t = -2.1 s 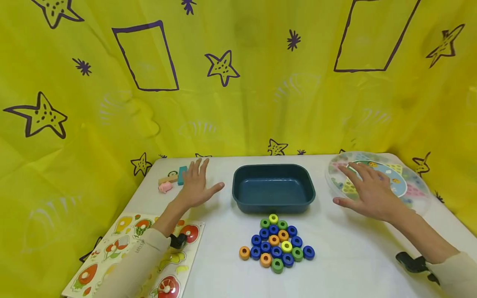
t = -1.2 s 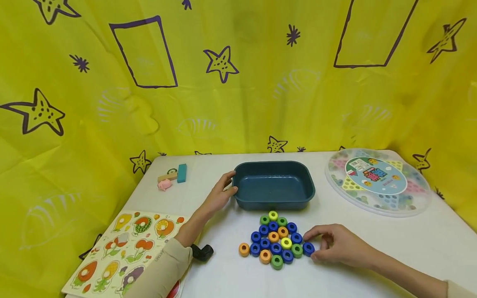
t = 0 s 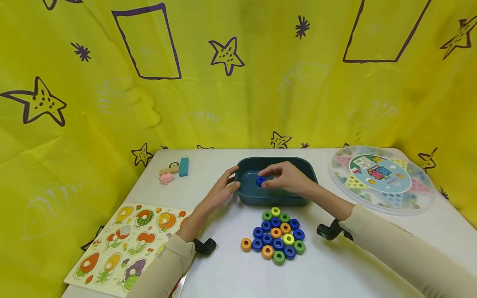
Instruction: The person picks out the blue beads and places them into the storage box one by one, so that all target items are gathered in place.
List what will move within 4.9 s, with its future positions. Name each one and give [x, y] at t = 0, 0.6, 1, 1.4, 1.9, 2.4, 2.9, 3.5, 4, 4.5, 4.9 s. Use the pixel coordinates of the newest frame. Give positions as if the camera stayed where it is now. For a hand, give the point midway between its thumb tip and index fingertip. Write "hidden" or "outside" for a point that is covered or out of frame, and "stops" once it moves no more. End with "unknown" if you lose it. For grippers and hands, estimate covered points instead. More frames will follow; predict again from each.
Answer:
blue bead: [261, 181] [250, 189] stops
blue bead: [299, 235] [299, 235] [299, 235] [299, 235] [299, 235] [299, 235] [298, 234] [279, 183] [259, 186] [259, 190] [260, 191]
right hand: [265, 182] [253, 190] [254, 191] [267, 183] [304, 223] [305, 236] [304, 237] [285, 186] [264, 186] [265, 191] [273, 183]

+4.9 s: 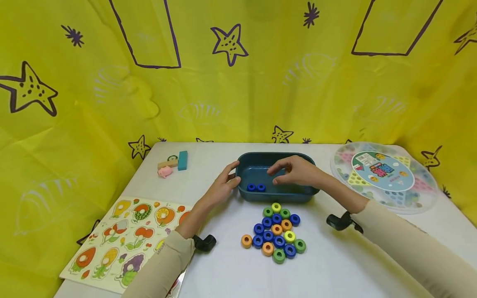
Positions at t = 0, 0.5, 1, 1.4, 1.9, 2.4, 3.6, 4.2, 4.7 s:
blue bead: [294, 219] [294, 219] [295, 219] [296, 215] [281, 178] [272, 183] [272, 187] stops
right hand: [275, 180] [302, 218] [298, 222] [298, 217] [285, 180] [275, 185] [295, 211] [296, 251] [295, 257]

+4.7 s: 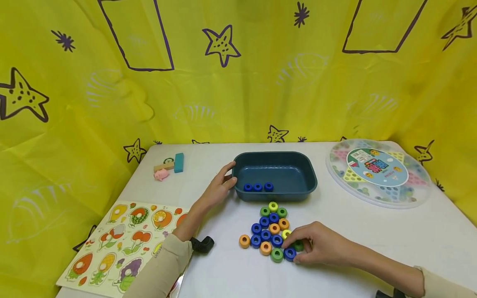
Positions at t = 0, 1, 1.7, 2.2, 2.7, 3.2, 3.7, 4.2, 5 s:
blue bead: [290, 253] [285, 196] [279, 185] stops
blue bead: [277, 241] [277, 241] [277, 241] [277, 241] [277, 241] [277, 241] [277, 241] [278, 245] [276, 191]
right hand: [292, 256] [290, 198] [283, 186] [282, 189] [281, 192] [282, 239] [280, 244] [280, 247] [280, 192]

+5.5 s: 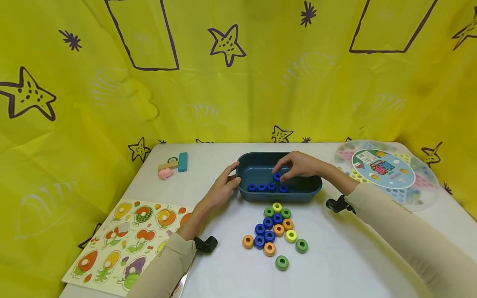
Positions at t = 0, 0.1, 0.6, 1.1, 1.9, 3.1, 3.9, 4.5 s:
blue bead: [270, 236] [270, 236] [270, 236] [270, 236] [269, 236] [272, 171] [276, 173] [276, 174]
right hand: [281, 177] [280, 178] [280, 181] [277, 180] [274, 239] [277, 171] stops

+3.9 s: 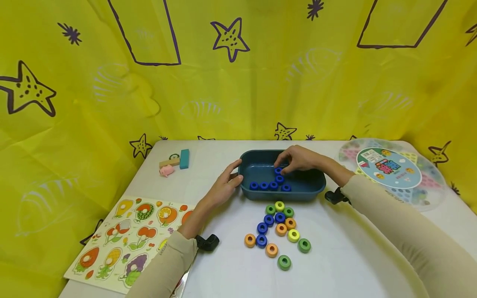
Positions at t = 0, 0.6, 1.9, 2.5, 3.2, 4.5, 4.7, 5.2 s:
blue bead: [262, 240] [262, 240] [261, 240] [260, 234] [268, 170] [267, 176] stops
right hand: [282, 171] [281, 169] [264, 242] [263, 234] [271, 171] [267, 194] [264, 215] [264, 230]

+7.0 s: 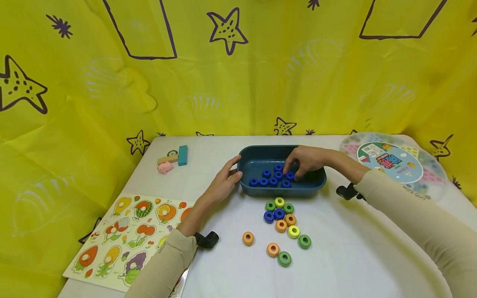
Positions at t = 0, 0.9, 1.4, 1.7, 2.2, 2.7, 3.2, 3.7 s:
blue bead: [269, 217] [269, 217] [269, 218] [270, 221] [271, 219] [284, 170] [288, 165] [288, 167]
right hand: [293, 177] [274, 215] [270, 220] [270, 223] [271, 222] [287, 174] [291, 168] [291, 169]

